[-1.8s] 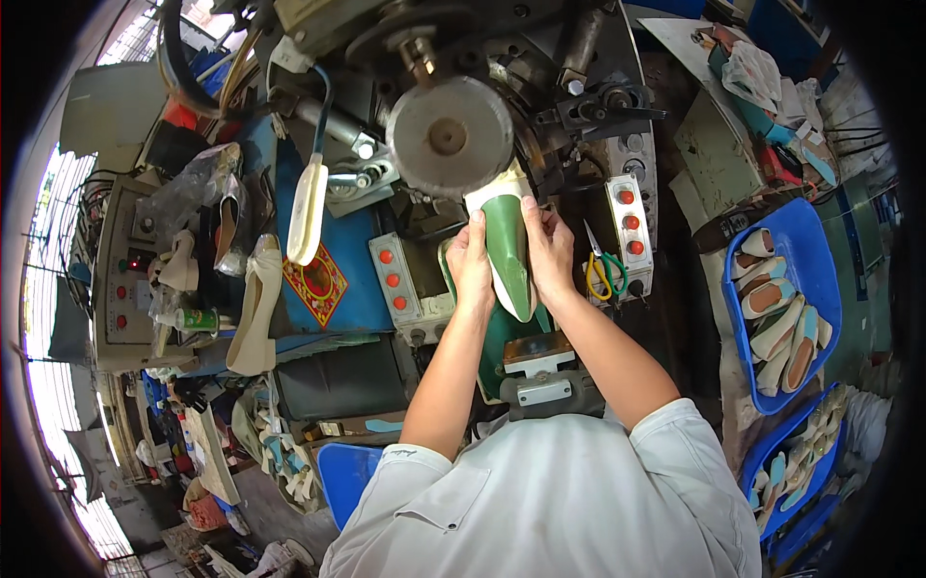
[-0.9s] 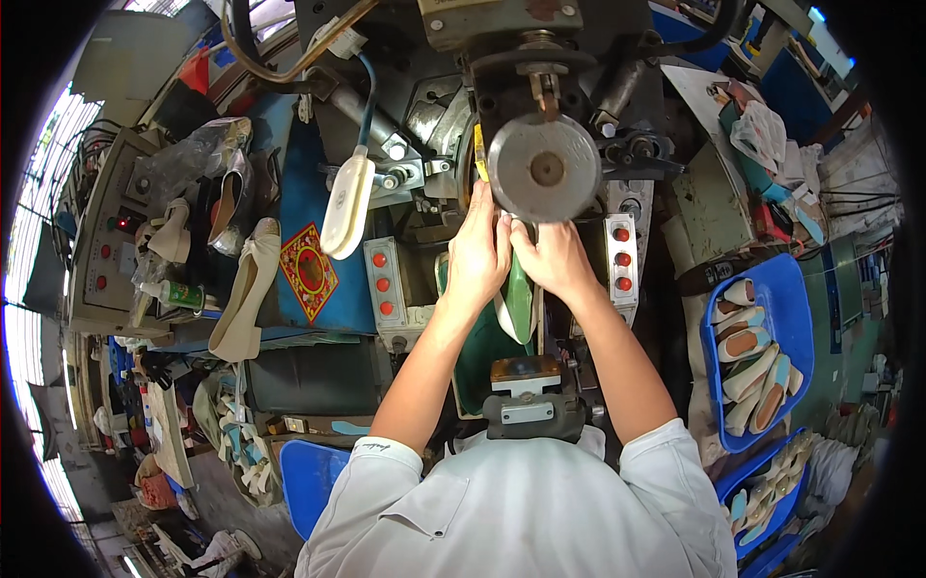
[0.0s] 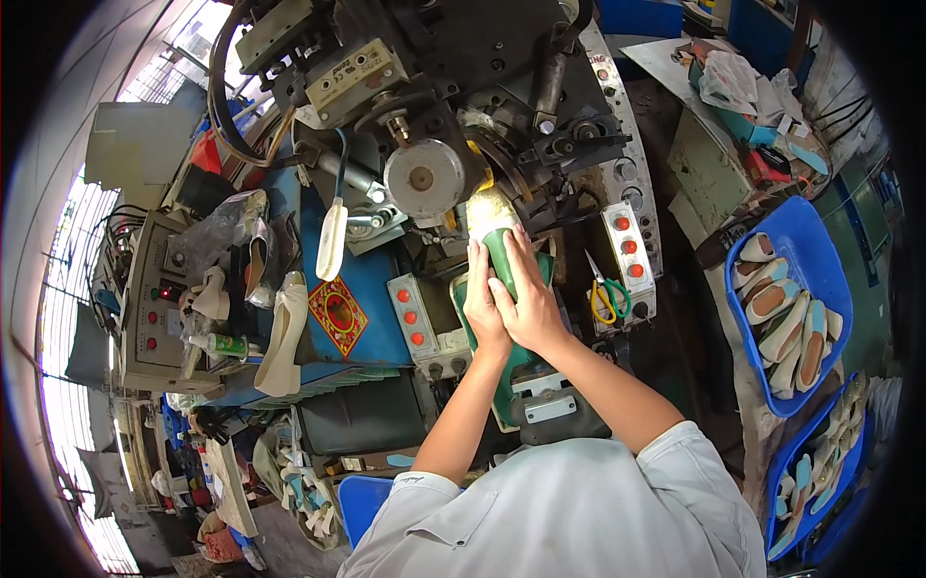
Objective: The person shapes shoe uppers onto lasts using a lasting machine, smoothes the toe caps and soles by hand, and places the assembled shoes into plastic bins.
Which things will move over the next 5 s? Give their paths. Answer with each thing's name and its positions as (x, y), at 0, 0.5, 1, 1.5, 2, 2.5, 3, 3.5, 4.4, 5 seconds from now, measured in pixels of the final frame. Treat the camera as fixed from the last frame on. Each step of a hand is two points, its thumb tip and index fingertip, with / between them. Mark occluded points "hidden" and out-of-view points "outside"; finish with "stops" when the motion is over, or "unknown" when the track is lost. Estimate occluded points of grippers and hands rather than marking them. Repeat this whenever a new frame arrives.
cream shoe with gold toe on green last: (498, 246) (498, 250) (526, 249) (519, 259) (511, 243) (513, 236) (524, 234) (523, 252) (527, 372) (617, 411)
left hand: (497, 274)/(482, 244) (497, 282)/(485, 251) (493, 375)/(490, 359) (506, 397)/(493, 380) (513, 451)/(495, 444) (497, 439)/(476, 434) (487, 444)/(469, 437) (479, 429)/(467, 415) (515, 383)/(503, 337) (646, 410)/(616, 375)
right hand: (495, 282)/(511, 235) (499, 282)/(520, 233) (520, 283)/(540, 247) (515, 284)/(515, 270) (507, 266)/(506, 263) (508, 255)/(508, 253) (541, 206)/(518, 225) (539, 224)/(517, 235) (573, 373)/(573, 361) (650, 373)/(629, 368)

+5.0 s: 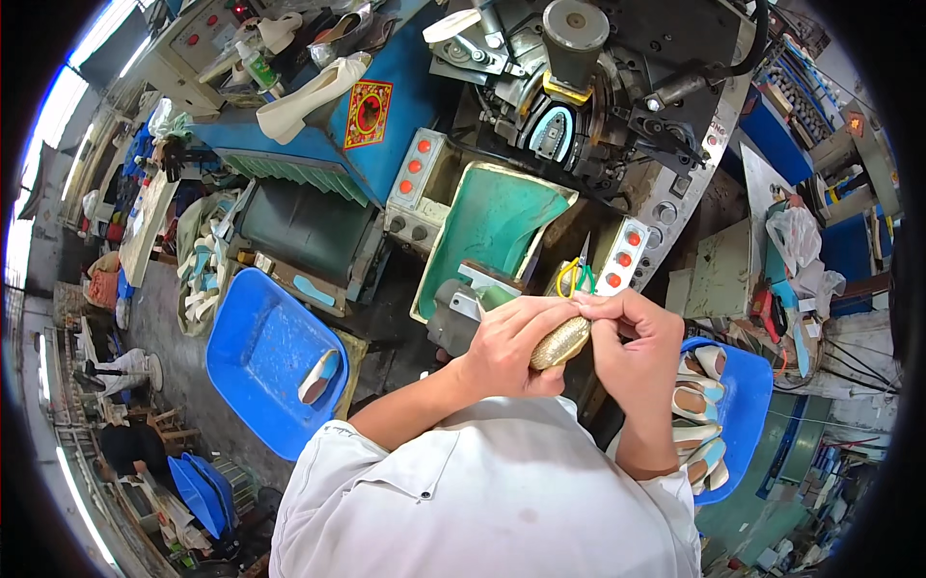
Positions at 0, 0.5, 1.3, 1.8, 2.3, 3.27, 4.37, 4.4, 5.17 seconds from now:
cream shoe with gold toe on green last: (547, 335) (537, 351) (383, 338) (317, 383) hidden hidden (316, 371) stops
cream shoe with gold toe on green last: hidden hidden hidden hidden hidden (654, 538) (488, 348) (484, 356) (487, 372)
left hand: (569, 355)/(569, 302) (561, 371)/(555, 331) (422, 346)/(418, 306) (348, 349)/(349, 346) (412, 294)/(419, 288) (557, 435)/(570, 439) (460, 351)/(471, 321) (453, 352)/(463, 324) (452, 357)/(447, 338)
right hand: (594, 325)/(584, 304) (578, 383)/(518, 332) (413, 335)/(396, 290) (385, 335)/(378, 311) (567, 418)/(583, 409) (648, 532)/(657, 541) (506, 382)/(493, 346) (502, 386)/(489, 347) (517, 402)/(525, 387)

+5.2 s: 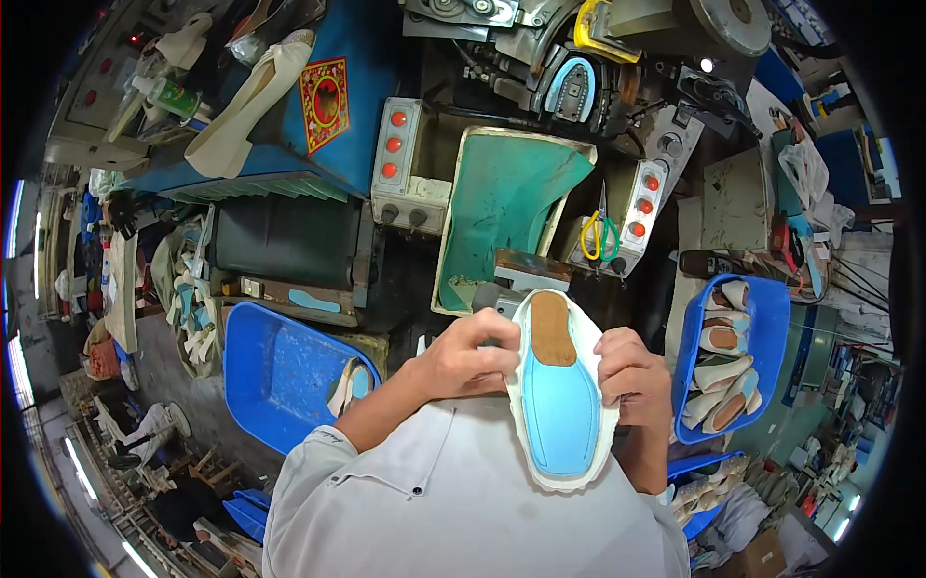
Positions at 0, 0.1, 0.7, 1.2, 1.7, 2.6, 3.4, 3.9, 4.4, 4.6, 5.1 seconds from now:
cream shoe with gold toe on green last: (558, 390) (561, 389) (584, 338) (560, 150) (558, 141) (552, 137) (560, 119) (563, 119) (571, 129) (566, 135) (544, 146)
left hand: (515, 379)/(510, 368) (518, 377)/(517, 369) (546, 329)/(545, 266) (545, 116)/(533, 114) (543, 101)/(530, 105) (540, 115)/(532, 100) (543, 141)/(543, 100) (539, 145)/(535, 106) (536, 165)/(535, 131) (481, 212)/(480, 188) (439, 293)/(437, 276)
right hand: (591, 409)/(600, 398) (593, 410)/(605, 400) (570, 349)/(596, 276) (612, 115)/(583, 126) (611, 102)/(579, 114) (587, 122)/(605, 133) (547, 138)/(588, 101) (544, 145)/(585, 108) (560, 145)/(602, 111) (552, 150)/(596, 134) (514, 161)/(554, 160)

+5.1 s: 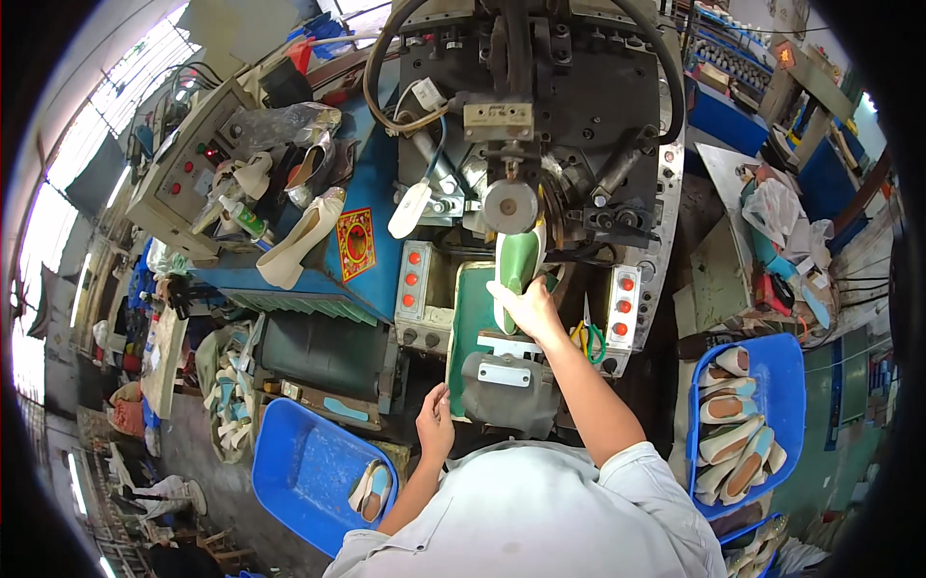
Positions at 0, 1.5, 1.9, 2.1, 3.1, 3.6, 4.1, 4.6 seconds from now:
cream shoe with gold toe on green last: (517, 272) (517, 268) (521, 269) (520, 270) (486, 338) (536, 407) (493, 440) (370, 476)
left hand: (445, 398)/(443, 385) (431, 393)/(429, 378) (414, 408)/(411, 394) (414, 409)/(411, 395) (484, 341)/(473, 307) (552, 411)/(543, 373) (531, 448)/(507, 407) (378, 462)/(369, 458)
right hand: (490, 286)/(531, 282) (499, 292)/(508, 279) (547, 253)/(525, 263) (547, 254)/(525, 263) (519, 371)/(525, 355) (556, 411)/(550, 376) (526, 441)/(488, 402) (439, 442)/(434, 433)

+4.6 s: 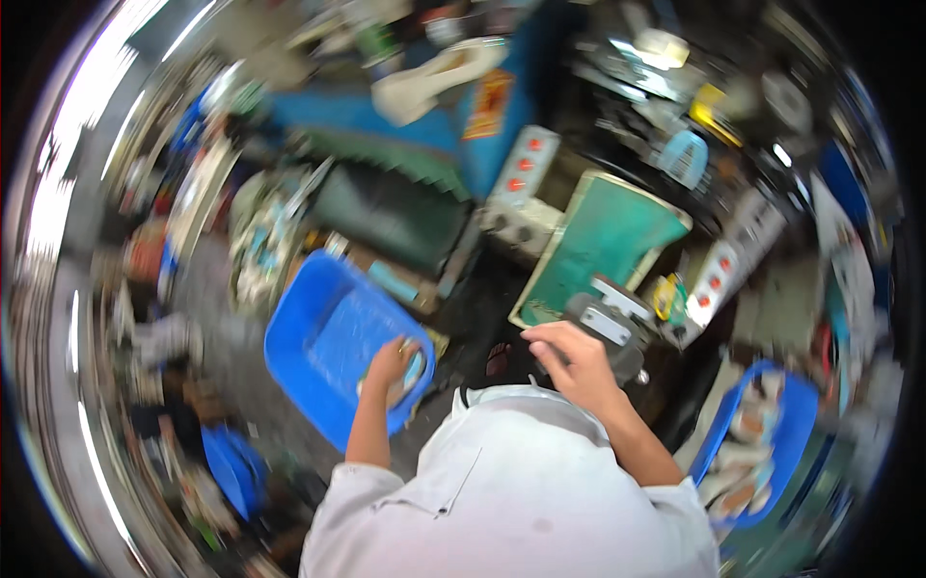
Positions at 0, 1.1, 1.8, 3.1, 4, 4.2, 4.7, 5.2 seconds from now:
cream shoe with gold toe on green last: (402, 357) hidden hidden hidden (370, 333) stops
cream shoe with gold toe on green last: hidden hidden hidden (706, 549) (637, 352) (630, 347) (666, 340) (677, 332)
blue plastic bin of gold-toed shoes: hidden outside (674, 570) (711, 564) stops
left hand: (420, 344)/(409, 337) (609, 242)/(613, 222) (615, 250)/(610, 235) (629, 270)/(633, 264) (615, 405)/(611, 378) (606, 395)/(601, 376) (636, 360)/(648, 312) (647, 355)/(666, 314)
right hand: (539, 347)/(534, 336) (646, 541)/(654, 549) (646, 512)/(658, 520) (691, 554)/(715, 552) (647, 397)/(634, 367) (642, 392)/(629, 360) (684, 366)/(677, 332) (675, 421)/(694, 404)

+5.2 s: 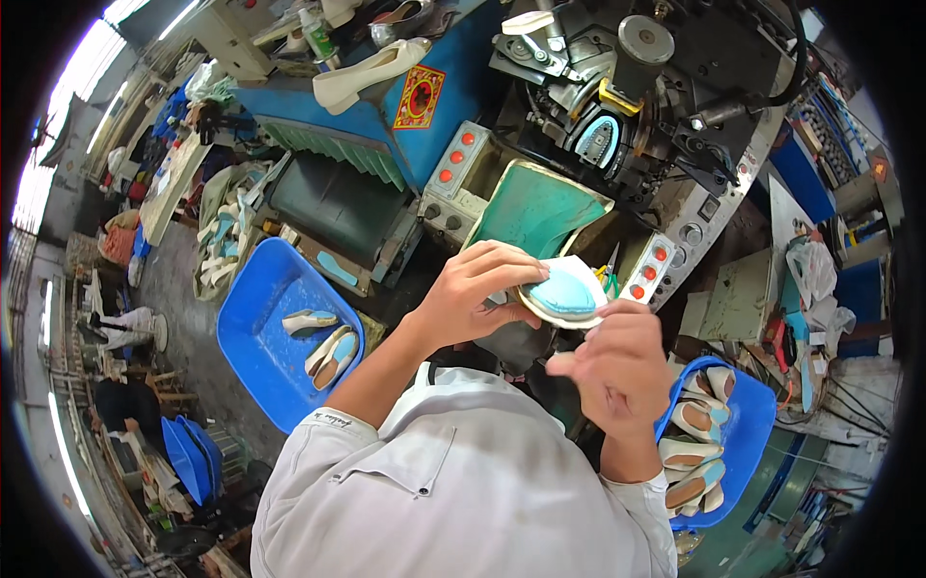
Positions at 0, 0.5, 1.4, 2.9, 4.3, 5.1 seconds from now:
cream shoe with gold toe on green last: (561, 293) (528, 338) (509, 332) (577, 182) (567, 200) (568, 190)
left hand: (534, 319)/(543, 273) (501, 348)/(509, 322) (485, 311)/(495, 272) (571, 145)/(573, 165) (587, 149)/(592, 137) (552, 171)/(560, 173)
right hand: (545, 377)/(558, 355) (530, 378)/(538, 325) (528, 337)/(535, 291) (621, 162)/(592, 177) (593, 158)/(620, 133) (599, 197)/(590, 193)

